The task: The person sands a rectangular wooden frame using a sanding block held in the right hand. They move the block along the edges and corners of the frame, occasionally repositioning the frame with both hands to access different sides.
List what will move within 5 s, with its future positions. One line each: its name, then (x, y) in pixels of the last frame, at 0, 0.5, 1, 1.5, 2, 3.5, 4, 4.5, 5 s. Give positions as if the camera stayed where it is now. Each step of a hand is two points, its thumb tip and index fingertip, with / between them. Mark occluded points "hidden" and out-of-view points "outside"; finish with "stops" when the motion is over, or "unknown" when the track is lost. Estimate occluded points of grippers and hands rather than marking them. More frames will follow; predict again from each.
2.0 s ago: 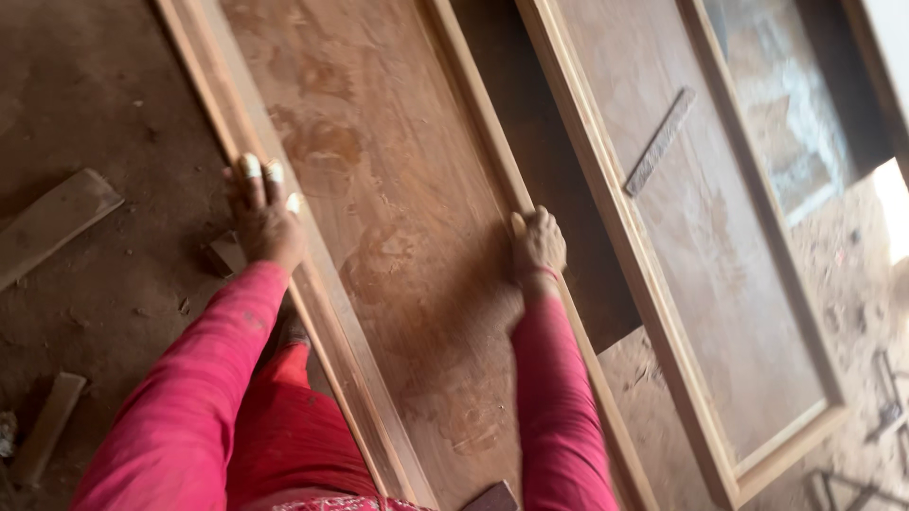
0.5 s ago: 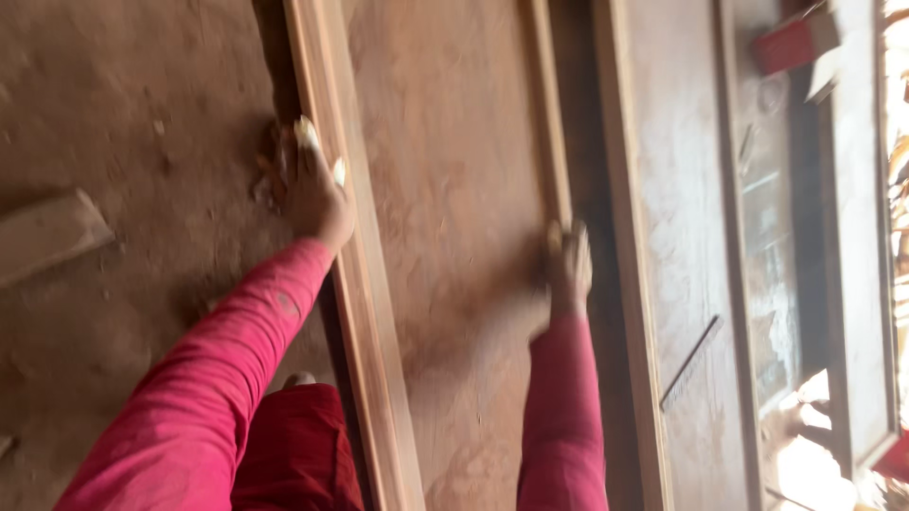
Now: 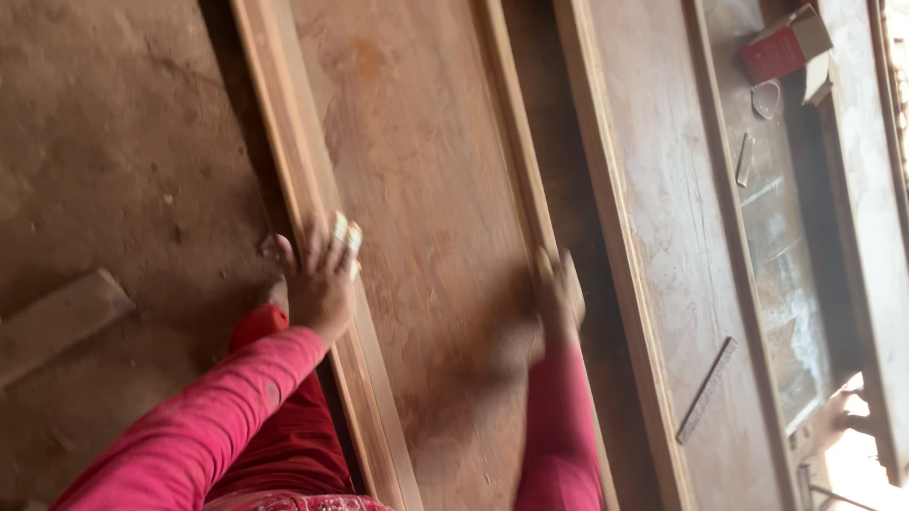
dark brown sanding block: (548, 270) (562, 350) (506, 92) (490, 34) (501, 86) outside outside outside outside
left hand: (343, 270)/(348, 231) (266, 39)/outside outside (288, 30)/(306, 2) outside outside outside outside outside
right hand: (538, 265)/(548, 257) (547, 306)/(565, 306) (495, 81)/(507, 91) (482, 19)/(493, 40) (489, 60)/(512, 64) outside outside outside outside

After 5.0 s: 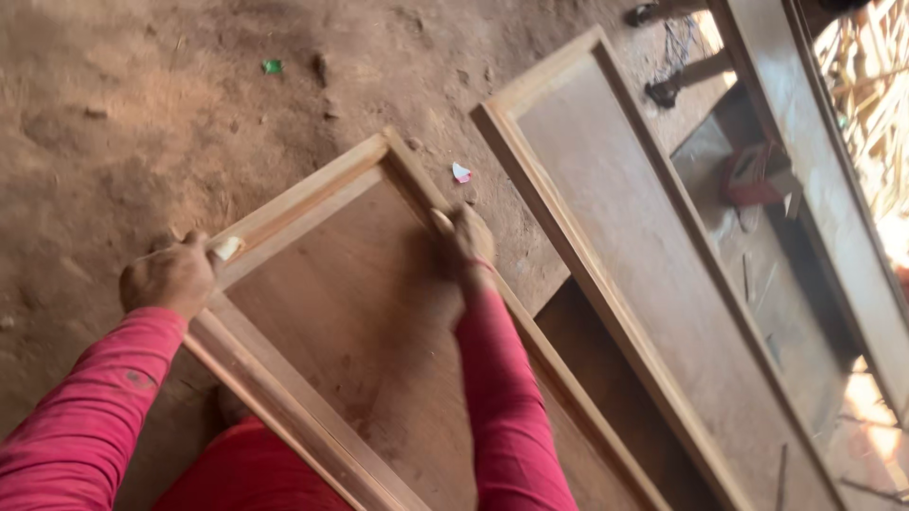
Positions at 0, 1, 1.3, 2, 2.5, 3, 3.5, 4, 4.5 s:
dark brown sanding block: (452, 223) (469, 247) (408, 153) (305, 250) (234, 345) hidden hidden hidden hidden
left hand: (215, 251)/(198, 249) (218, 248)/(198, 246) (225, 254)/(205, 253) (227, 256)/(207, 222) (254, 297)/(267, 291) (194, 261)/(175, 248) (208, 266)/(208, 254) (204, 268)/(202, 255) (215, 259)/(213, 249)
right hand: (442, 222)/(459, 229) (454, 252)/(467, 249) (393, 163)/(412, 151) (324, 227)/(335, 218) (257, 359)/(276, 324) (313, 410)/(338, 380) (304, 414)/(330, 385) stops

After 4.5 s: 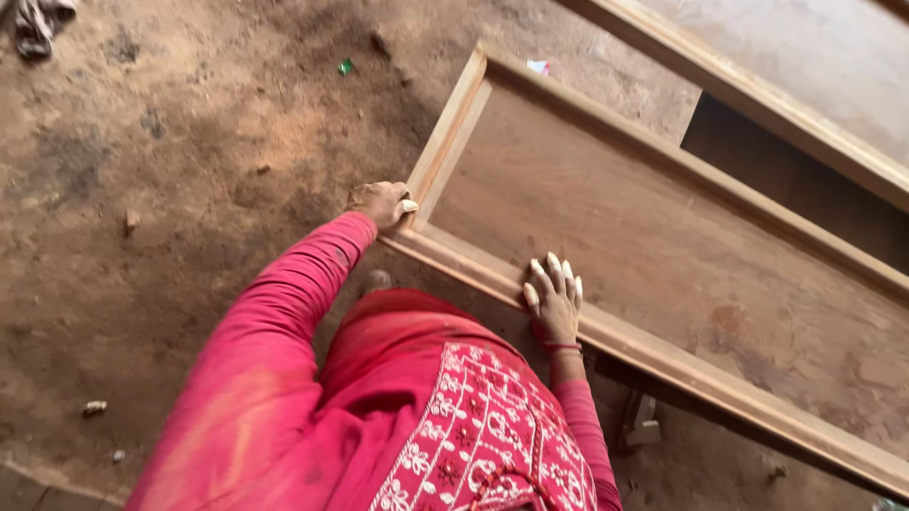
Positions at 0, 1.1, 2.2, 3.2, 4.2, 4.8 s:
left hand: (411, 212)/(406, 206) (413, 223)/(409, 213) (413, 218)/(401, 210) (398, 218)/(401, 205) (413, 213)/(395, 195) (425, 195)/(405, 150)
right hand: (526, 289)/(534, 265) (527, 289)/(536, 265) (528, 290)/(536, 264) (530, 283)/(537, 258) (535, 280)/(544, 254) (619, 212)/(645, 185)

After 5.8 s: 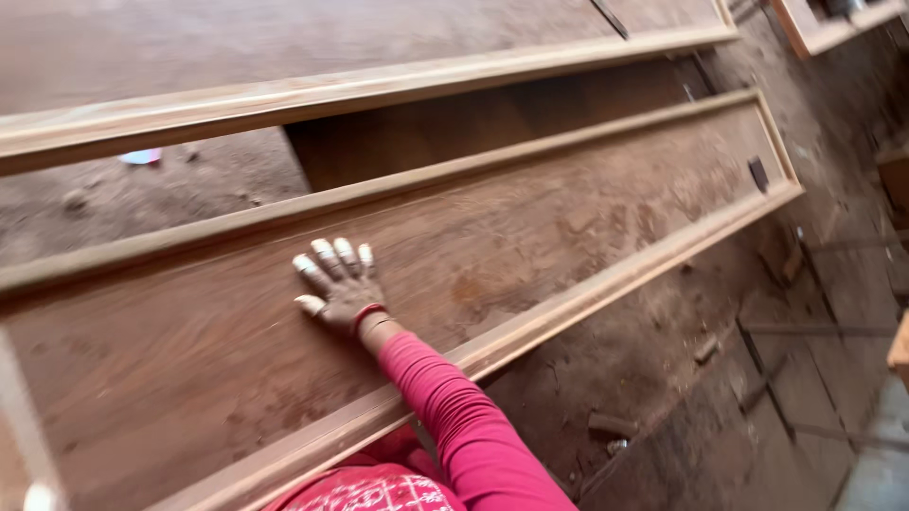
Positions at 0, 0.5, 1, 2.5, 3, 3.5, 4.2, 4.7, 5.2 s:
dark brown sanding block: hidden hidden hidden outside outside (160, 486) (58, 492) (27, 482) (1, 454)
right hand: (298, 301)/(298, 256) (302, 300)/(303, 256) (302, 305)/(304, 263) (301, 297)/(301, 252) (308, 302)/(308, 260) (172, 510)/(135, 469) outside/(33, 490) (28, 477)/outside outside

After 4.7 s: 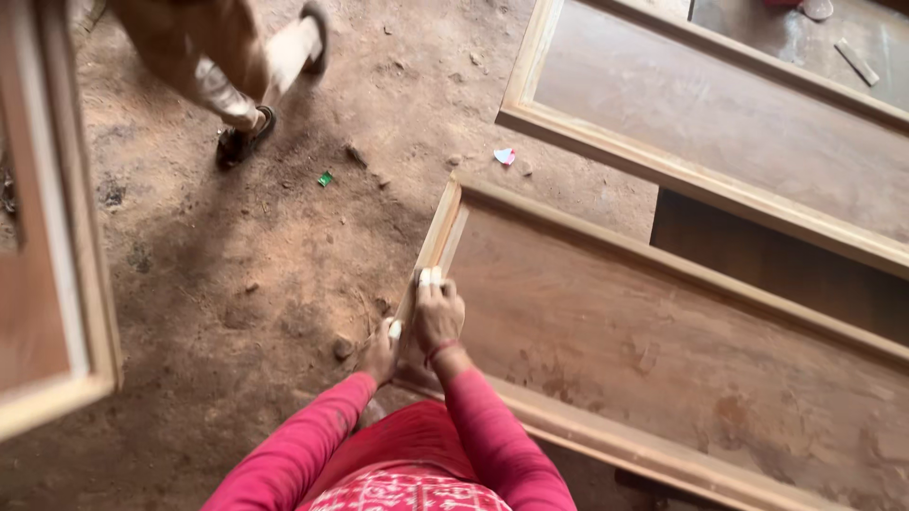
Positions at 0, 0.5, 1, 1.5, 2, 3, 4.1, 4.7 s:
dark brown sanding block: (423, 292) (431, 270) (438, 252) (445, 224) (451, 208) (425, 295) (413, 312) (432, 252)
left hand: (397, 327)/(394, 317) (389, 335)/(384, 318) (380, 336)/(377, 324) (381, 340)/(378, 330) (380, 344)/(377, 329) (391, 329)/(386, 322) (398, 335)/(388, 324) (381, 345)/(370, 329)
right hand: (425, 291)/(428, 268) (437, 253)/(438, 236) (441, 241)/(443, 223) (444, 235)/(446, 216) (448, 219)/(450, 204) (429, 278)/(428, 261) (417, 300)/(417, 284) (439, 242)/(441, 245)

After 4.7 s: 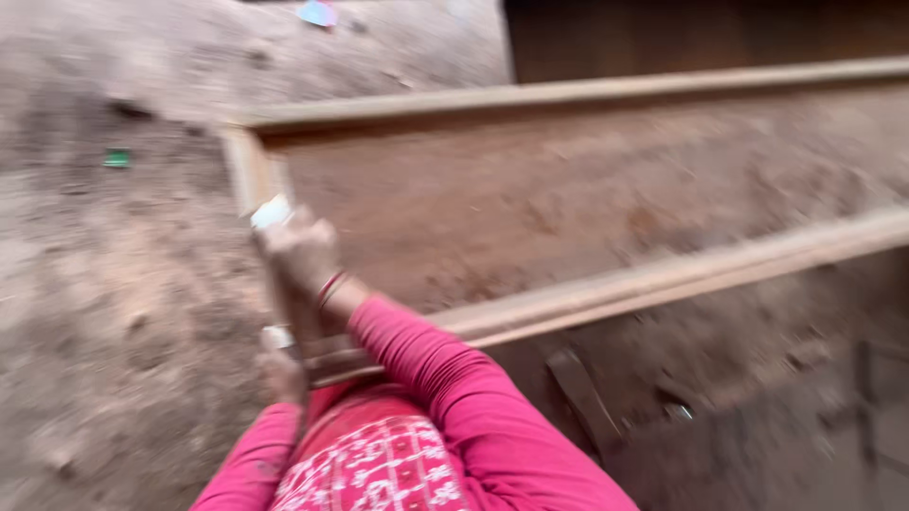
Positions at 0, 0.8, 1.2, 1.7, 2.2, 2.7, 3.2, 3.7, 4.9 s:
dark brown sanding block: (270, 236) (289, 151) (359, 275) (270, 371) (283, 363) (285, 357) (287, 355) (278, 295) (263, 298)
left hand: (292, 339)/(272, 328) (292, 327)/(281, 316) (294, 317)/(276, 302) (276, 355)/(275, 349) (290, 343)/(277, 338) (296, 334)/(281, 337) (291, 318)/(276, 317) (290, 270)/(275, 265) (289, 269)/(264, 272)
right hand: (271, 221)/(277, 220) (287, 156)/(276, 134) (356, 268)/(354, 247) (358, 314)/(355, 295) (411, 111)/(429, 79) (414, 119)/(436, 96) stops

